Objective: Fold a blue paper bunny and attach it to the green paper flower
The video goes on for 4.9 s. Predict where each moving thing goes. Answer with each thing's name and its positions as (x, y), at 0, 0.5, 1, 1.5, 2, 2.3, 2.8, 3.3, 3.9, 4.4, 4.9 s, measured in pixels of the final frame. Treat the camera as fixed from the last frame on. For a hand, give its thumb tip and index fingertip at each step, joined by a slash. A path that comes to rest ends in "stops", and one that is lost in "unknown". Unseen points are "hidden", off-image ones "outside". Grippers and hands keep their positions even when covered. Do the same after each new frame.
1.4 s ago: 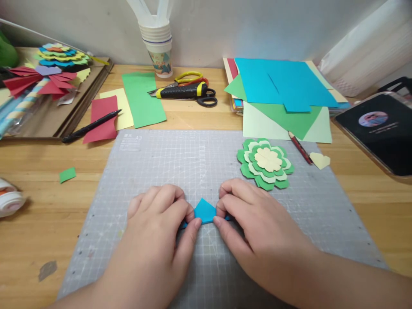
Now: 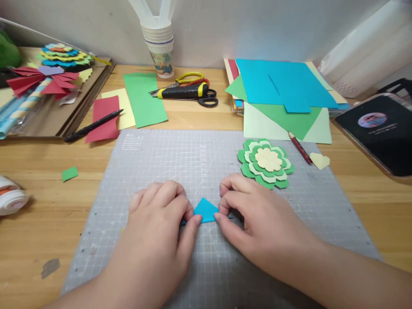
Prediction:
left hand: (197, 213)/(189, 224) (191, 216)/(191, 219) (189, 222)/(212, 225) (191, 221)/(212, 226) (187, 219)/(213, 215) (186, 221)/(213, 214) (188, 221)/(217, 213) (166, 249)/(181, 236) (190, 229)/(188, 226) (194, 225)/(195, 230) (195, 225)/(195, 228)
right hand: (223, 212)/(225, 220) (224, 213)/(227, 219) (224, 214)/(226, 219) (227, 238)/(222, 240) (219, 251)/(205, 230) (229, 250)/(210, 230) (244, 240)/(230, 228) (245, 241)/(230, 231) (223, 224)/(222, 230) (218, 224)/(213, 231) (217, 221)/(215, 231)

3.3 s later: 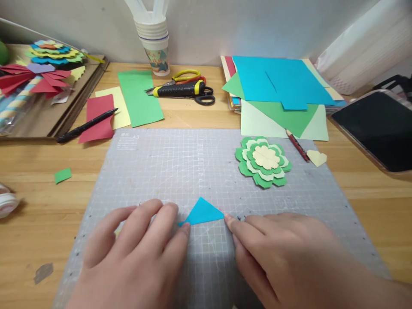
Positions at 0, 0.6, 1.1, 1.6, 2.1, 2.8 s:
left hand: (163, 250)/(179, 237) (188, 229)/(186, 226) (192, 225)/(192, 230) (193, 225)/(193, 228) (193, 221)/(187, 228) (191, 220)/(188, 227)
right hand: (243, 240)/(228, 230) (221, 224)/(220, 229) (216, 224)/(211, 230) (215, 221)/(213, 230) (215, 220)/(216, 228) (221, 245)/(216, 238)

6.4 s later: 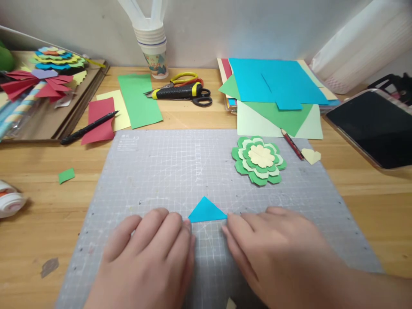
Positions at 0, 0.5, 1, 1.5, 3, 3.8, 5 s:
small folded blue paper: (206, 211) (204, 212) (207, 216) (208, 222) (210, 227) (205, 224) (203, 217)
left hand: (184, 239)/(187, 233) (193, 223)/(194, 225) (195, 231)/(204, 231) (200, 234)/(208, 237) (194, 237)/(206, 248) (197, 237)/(203, 247) (200, 230)/(197, 236)
right hand: (240, 236)/(236, 239) (220, 216)/(219, 225) (221, 226)/(224, 232) (209, 228)/(209, 214) (217, 249)/(217, 218) (215, 240)/(220, 250) (208, 232)/(218, 231)

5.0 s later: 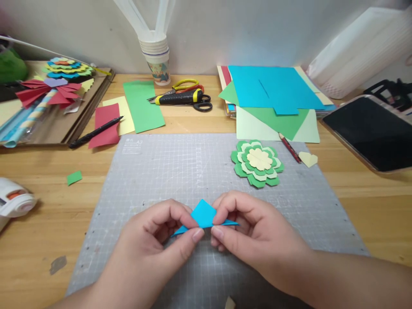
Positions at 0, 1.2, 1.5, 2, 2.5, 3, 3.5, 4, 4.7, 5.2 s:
left hand: (201, 229)/(198, 234) (199, 226)/(194, 225) (190, 224)/(189, 223) (195, 222)/(197, 227) (196, 221)/(192, 227) (194, 218)/(189, 225) (195, 218)/(188, 222) (194, 214)/(185, 224) (194, 210)/(185, 224) (194, 214)/(183, 222)
right hand: (208, 231)/(218, 230) (206, 242)/(213, 211) (211, 228)/(211, 216) (216, 215)/(212, 222) (216, 219)/(216, 223) (214, 213)/(216, 222) (216, 211)/(220, 219) stops

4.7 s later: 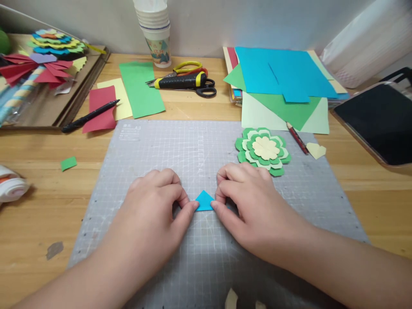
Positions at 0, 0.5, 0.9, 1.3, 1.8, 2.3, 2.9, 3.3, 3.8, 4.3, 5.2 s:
small folded blue paper: (204, 203) (204, 202) (205, 202) (204, 201) (205, 202) (204, 202) (204, 201) (208, 212) (208, 228) (207, 226) (209, 218)
left hand: (195, 199)/(184, 213) (194, 203)/(183, 211) (185, 210)/(211, 216) (189, 209)/(206, 216) (195, 220)/(210, 215) (191, 222)/(184, 228) (195, 210)/(200, 209) (193, 216)/(206, 215) (201, 221)/(204, 238) (201, 220)/(201, 240) (195, 218)/(203, 217)
right hand: (216, 199)/(221, 209) (216, 199)/(220, 208) (220, 200)/(223, 206) (218, 229)/(208, 219) (236, 230)/(231, 233) (235, 227)/(232, 233) (217, 205)/(218, 210) (221, 218)/(229, 224) (213, 230)/(219, 230) (214, 227)/(220, 234) (221, 223)/(218, 233)

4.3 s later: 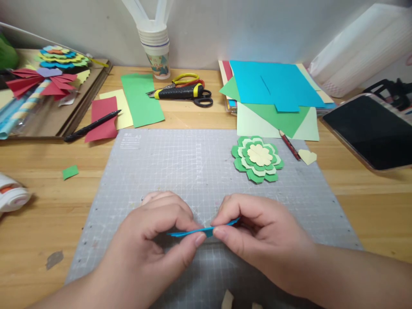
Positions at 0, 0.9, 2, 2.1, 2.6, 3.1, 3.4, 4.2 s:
small folded blue paper: (206, 232) (207, 224) (202, 214) stops
left hand: (200, 226)/(200, 245) (194, 225)/(201, 224) (192, 240)/(203, 227) (193, 239)/(203, 230) (189, 244)/(201, 232) (188, 247)/(200, 234) (191, 246)/(199, 236) (195, 242)/(206, 224)
right hand: (212, 233)/(218, 239) (218, 229)/(216, 239) (220, 227)/(212, 230) (219, 228)/(210, 229) (215, 221)/(213, 228) (216, 216)/(213, 218) (217, 218)/(218, 224) (216, 212)/(215, 215)

